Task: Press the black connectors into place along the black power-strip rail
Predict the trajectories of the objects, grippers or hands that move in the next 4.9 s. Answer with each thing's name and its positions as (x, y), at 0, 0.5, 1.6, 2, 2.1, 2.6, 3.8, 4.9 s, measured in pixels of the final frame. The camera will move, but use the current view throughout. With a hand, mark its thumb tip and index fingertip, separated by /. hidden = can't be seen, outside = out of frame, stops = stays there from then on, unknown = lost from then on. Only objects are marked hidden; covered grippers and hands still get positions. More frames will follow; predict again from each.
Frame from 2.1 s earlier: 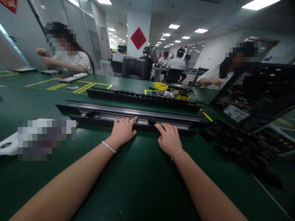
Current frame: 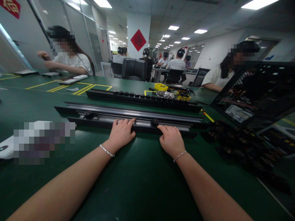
black plastic connector: (155, 123) (157, 123) (161, 123) (161, 123) (162, 123) (162, 123) (167, 124) (172, 125)
right hand: (164, 135)/(157, 127) (164, 135)/(158, 128) (167, 134)/(164, 130) (168, 133)/(164, 130) (168, 133)/(163, 130) (170, 133)/(164, 129) (179, 135)/(170, 129) (184, 135)/(175, 129)

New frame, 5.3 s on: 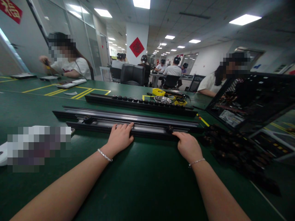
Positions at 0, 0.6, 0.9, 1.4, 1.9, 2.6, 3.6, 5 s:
black plastic connector: (170, 129) (173, 130) (174, 130) (177, 131) (180, 130) (184, 131) (190, 131) hidden
right hand: (182, 139)/(173, 133) (184, 139)/(176, 134) (184, 139)/(177, 135) (186, 139)/(179, 135) (188, 139)/(183, 135) (192, 139)/(186, 136) (187, 132)/(192, 129) unknown

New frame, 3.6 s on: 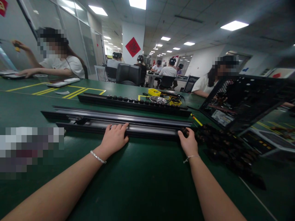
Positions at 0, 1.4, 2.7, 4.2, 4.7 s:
black plastic connector: (80, 121) (80, 121) hidden (90, 120) (91, 120)
left hand: (127, 135)/(128, 123) (127, 135)/(128, 123) (91, 119)/(80, 113) (94, 120)/(90, 115) (94, 120)/(89, 114)

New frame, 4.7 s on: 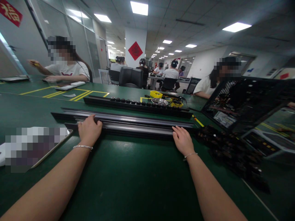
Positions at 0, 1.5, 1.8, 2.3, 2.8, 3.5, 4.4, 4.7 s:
black plastic connector: (96, 120) (99, 121) (100, 121) (103, 121) (103, 121) (104, 121) (109, 123) (109, 123)
left hand: (99, 121)/(94, 115) (102, 121)/(100, 118) (103, 122)/(102, 119) (106, 122)/(103, 117) (107, 122)/(101, 117) (109, 122)/(101, 117) (113, 124)/(107, 117) (113, 124)/(107, 117)

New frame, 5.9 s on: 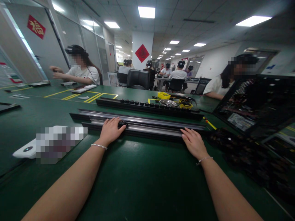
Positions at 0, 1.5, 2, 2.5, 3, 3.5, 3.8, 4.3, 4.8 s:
black plastic connector: (123, 123) (126, 124) (126, 124) (128, 124) (131, 125) (132, 126) (133, 125) (135, 125) (137, 126)
left hand: (125, 126)/(121, 119) (127, 126)/(124, 119) (124, 125)/(125, 124) (127, 126)/(127, 124) (130, 129)/(129, 125) (131, 130)/(130, 125) (132, 131)/(131, 125) (134, 132)/(133, 125) (135, 133)/(134, 125)

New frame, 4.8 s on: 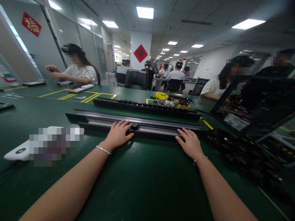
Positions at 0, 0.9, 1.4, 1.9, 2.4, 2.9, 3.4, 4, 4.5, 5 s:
black plastic connector: (135, 126) (138, 126) (139, 126) (140, 127) (141, 127) (142, 127) (143, 127) (144, 127) stops
right hand: (177, 136)/(178, 130) (177, 136)/(178, 130) (177, 136)/(178, 130) (177, 136)/(178, 130) (155, 141)/(151, 132) (147, 139)/(144, 131) (148, 138)/(145, 131) (149, 138)/(146, 131) stops

